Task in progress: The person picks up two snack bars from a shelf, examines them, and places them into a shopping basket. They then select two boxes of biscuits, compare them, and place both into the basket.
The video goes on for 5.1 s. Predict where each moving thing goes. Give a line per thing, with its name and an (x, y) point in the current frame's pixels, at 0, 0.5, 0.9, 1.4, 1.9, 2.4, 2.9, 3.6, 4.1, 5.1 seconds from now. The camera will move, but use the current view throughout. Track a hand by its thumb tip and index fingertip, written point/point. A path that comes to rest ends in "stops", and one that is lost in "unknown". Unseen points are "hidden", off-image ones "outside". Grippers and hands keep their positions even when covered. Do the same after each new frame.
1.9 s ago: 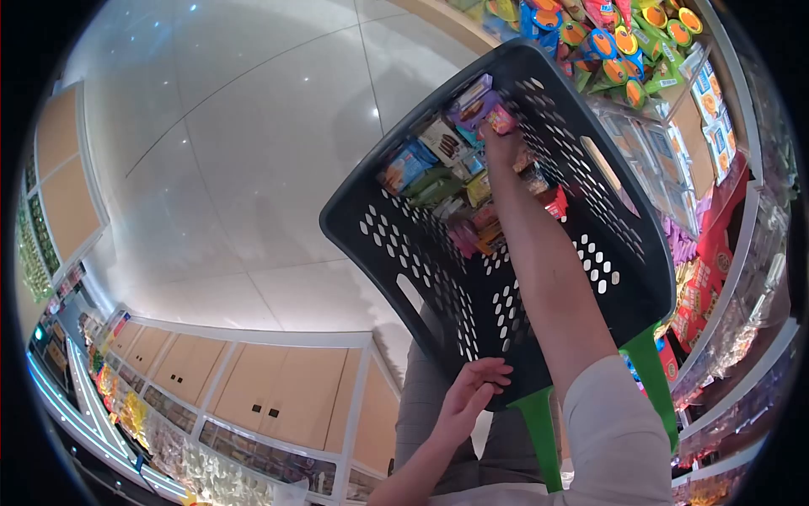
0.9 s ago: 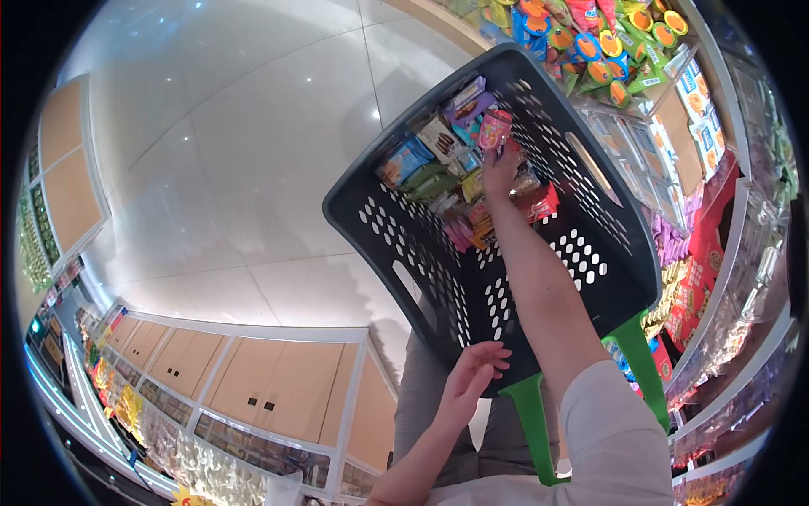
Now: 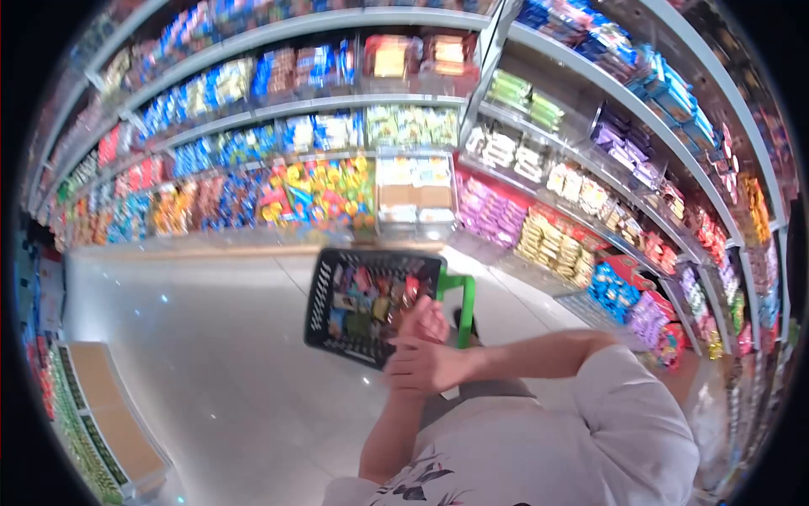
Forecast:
left hand: (415, 308)/(429, 302) (586, 274)/(587, 262) (753, 310)/(747, 291) (772, 280)/(769, 279) (744, 200)/(742, 204) (585, 154)/(586, 156) (613, 155)/(613, 158) (564, 86)/(558, 81) (519, 198)/(505, 191) (468, 306)/(442, 306)
right hand: (406, 390)/(400, 380) (557, 262)/(555, 261) (592, 288)/(587, 283) (599, 276)/(595, 273) (569, 228)/(567, 225) (607, 169)/(606, 156) (614, 160)/(612, 167) (617, 181)/(614, 184) (598, 208)/(596, 212) (423, 292)/(427, 290)

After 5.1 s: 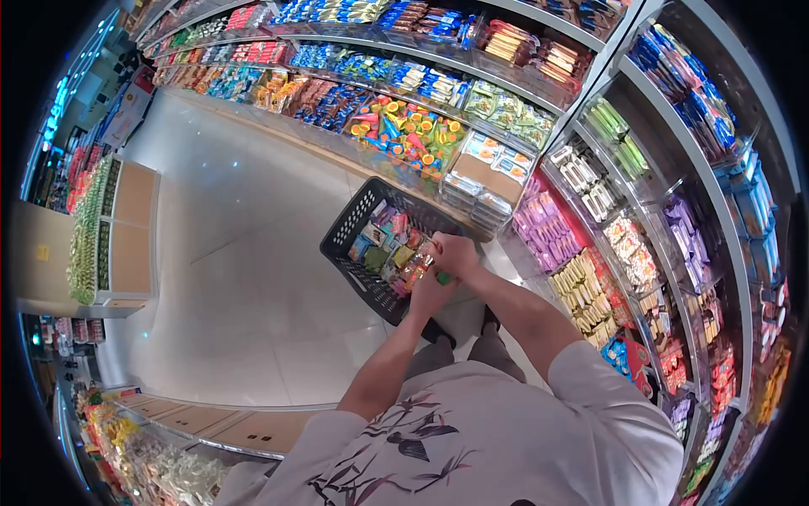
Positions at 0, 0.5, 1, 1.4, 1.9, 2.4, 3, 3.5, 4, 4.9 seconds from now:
black shopping basket with green handle: (392, 250) (342, 238) (298, 185) (284, 165) (257, 144) (239, 127) (230, 108) (222, 100) (214, 99) (212, 68)
left hand: (461, 279)/(442, 268) (407, 248)/(390, 238) (328, 212)/(317, 206) (300, 202)/(288, 202) (265, 176)/(258, 176) (247, 153)/(243, 150) (240, 130)/(236, 133) (234, 122)/(230, 126) (224, 123)/(218, 124) (271, 31)/(281, 30)
right hand: (432, 246)/(437, 246) (379, 218)/(385, 216) (306, 191)/(313, 193) (282, 185)/(290, 188) (254, 164)/(263, 167) (240, 142)/(247, 145) (230, 122)/(237, 124) (225, 116)/(230, 117) (225, 104)/(225, 102) (237, 48)/(238, 44)

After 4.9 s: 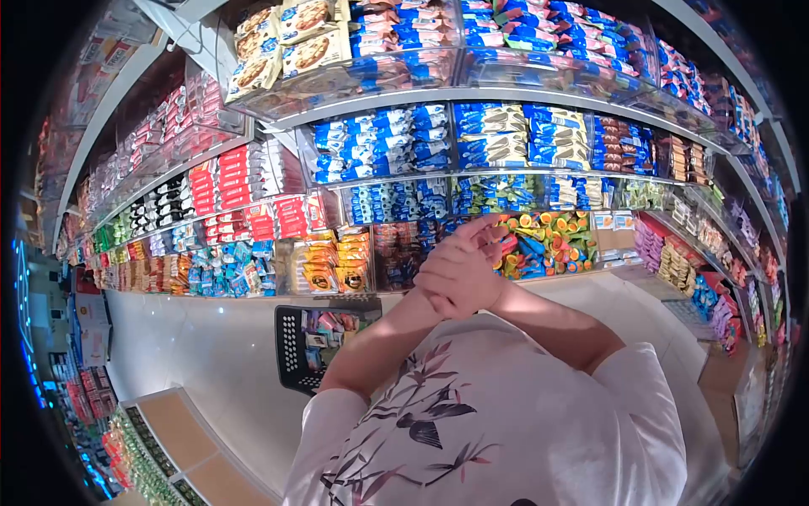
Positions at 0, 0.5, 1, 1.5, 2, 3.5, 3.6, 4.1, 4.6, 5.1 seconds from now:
blue and cream snack bar: hidden hidden hidden (504, 145) (544, 157) (525, 175) (527, 177) (537, 182) (519, 189) (528, 199)
blue and cream snack bar: hidden hidden hidden hidden hidden (571, 158) (571, 160) (556, 180) (548, 183) (538, 189)
left hand: (468, 223)/(491, 216) (504, 198)/(521, 198) (482, 151)/(492, 149) (486, 135)/(499, 134) (556, 150)/(548, 140) (501, 158)/(527, 154) (508, 161)/(526, 158) (525, 169)/(532, 160) (504, 167)/(520, 163) (515, 173)/(533, 167)
right hand: (431, 298)/(418, 285) (515, 141)/(520, 125) (509, 119)/(503, 104) (515, 150)/(520, 133) (568, 136)/(571, 115) (588, 172)/(581, 168) (584, 176)/(576, 173) (569, 195)/(560, 191) (562, 202)/(552, 200) (556, 202)/(547, 202)

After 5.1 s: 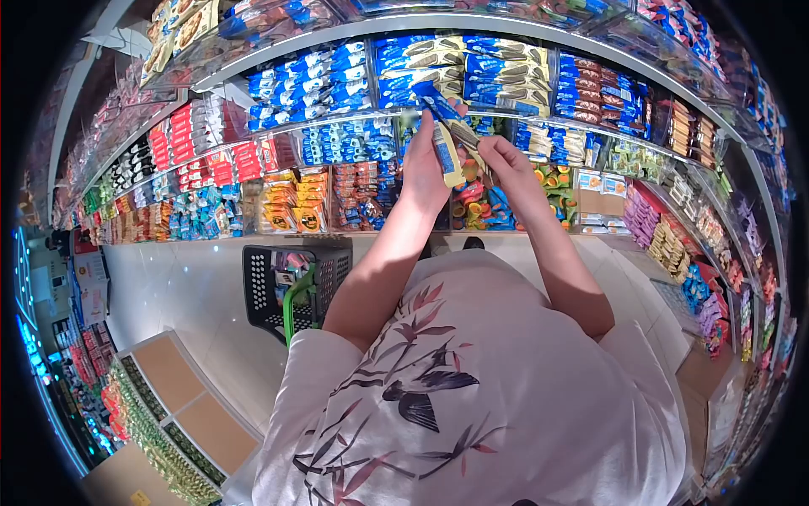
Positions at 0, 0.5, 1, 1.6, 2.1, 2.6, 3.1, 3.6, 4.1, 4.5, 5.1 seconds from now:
blue and cream snack bar: (459, 130) (478, 128) (475, 133) (452, 115) (450, 114) (451, 114) (450, 117) (448, 111) (446, 105) stops
left hand: (421, 112)/(452, 104) (424, 116)/(460, 113) (454, 117)/(473, 121) (435, 112)/(440, 102) (433, 109)/(432, 99) (433, 111)/(432, 97) (432, 115)/(430, 102) (431, 112)/(427, 111) (421, 107)/(420, 100) (419, 107)/(417, 103) (404, 104)/(423, 104)
right hand: (480, 148)/(473, 146) (492, 144)/(467, 158) (494, 139)/(467, 165) (484, 146)/(480, 132) (487, 137)/(482, 122) (490, 139)/(482, 123) (490, 145)/(484, 124) (494, 135)/(497, 110) (502, 132)/(525, 94) stops

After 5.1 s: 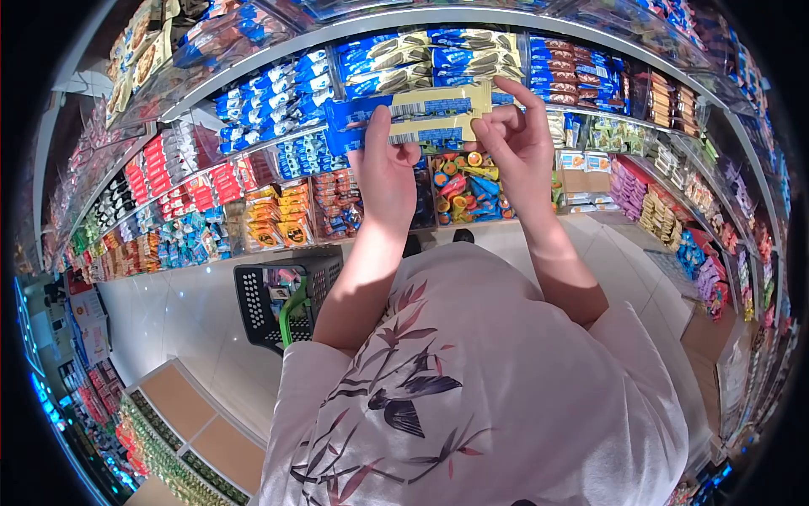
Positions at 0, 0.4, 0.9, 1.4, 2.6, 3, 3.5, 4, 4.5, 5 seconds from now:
blue and cream snack bar: (404, 137) (403, 138) (402, 139) (415, 140) (491, 158) (492, 138) (499, 120) (491, 118) (474, 110) (475, 115)
blue and cream snack bar: (411, 106) (410, 108) (410, 110) (423, 114) (501, 152) (502, 134) (506, 115) (496, 111) (481, 103) (482, 109)
left hand: (371, 112)/(390, 109) (368, 114)/(387, 110) (380, 116)/(386, 115) (397, 119)/(398, 112) (494, 121)/(497, 120) (494, 106)/(499, 107) (511, 95)/(505, 94) (503, 98)/(496, 96) (496, 98)/(487, 95) (487, 95)/(480, 93)
right hand: (477, 125)/(496, 82) (476, 126)/(493, 84) (473, 130)/(476, 99) (504, 112)/(474, 108) (520, 178)/(517, 162) (512, 166)/(512, 148) (588, 103)/(579, 96) (577, 120)/(568, 112) (528, 111)/(522, 101) (520, 112)/(518, 103)

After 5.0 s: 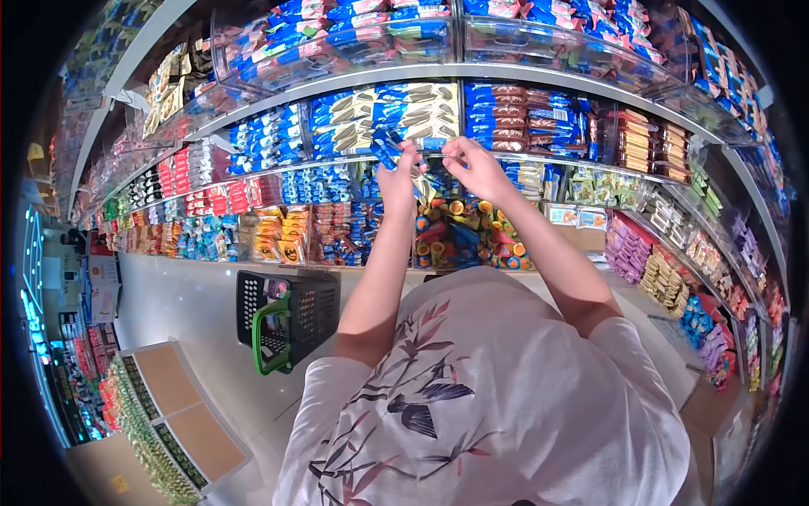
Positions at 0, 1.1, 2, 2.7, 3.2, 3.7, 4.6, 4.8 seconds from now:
blue and cream snack bar: (399, 164) (444, 209) (449, 212) (451, 206) (445, 201) stops
blue and cream snack bar: (407, 158) (450, 203) (455, 206) (456, 199) (451, 194) stops
blue and brown snack bar: hidden hidden hidden (491, 132) (463, 176) (458, 172) (450, 168) (451, 172)
blue and brown snack bar: hidden hidden hidden (502, 131) (500, 167) (494, 171) (499, 157) (491, 156)
left hand: (410, 146)/(408, 144) (450, 178)/(455, 179) (458, 183)/(463, 184) (459, 178)/(463, 172) (452, 168)/(464, 161) (445, 166)/(461, 157) (437, 164)/(447, 153) (439, 164)/(451, 155)
right hand: (445, 160)/(448, 152) (496, 89)/(515, 81) (497, 98)/(509, 77) (502, 149)/(502, 157) (500, 173)/(490, 182) (483, 184)/(481, 179) (488, 172)/(483, 166) (484, 170)/(480, 161)

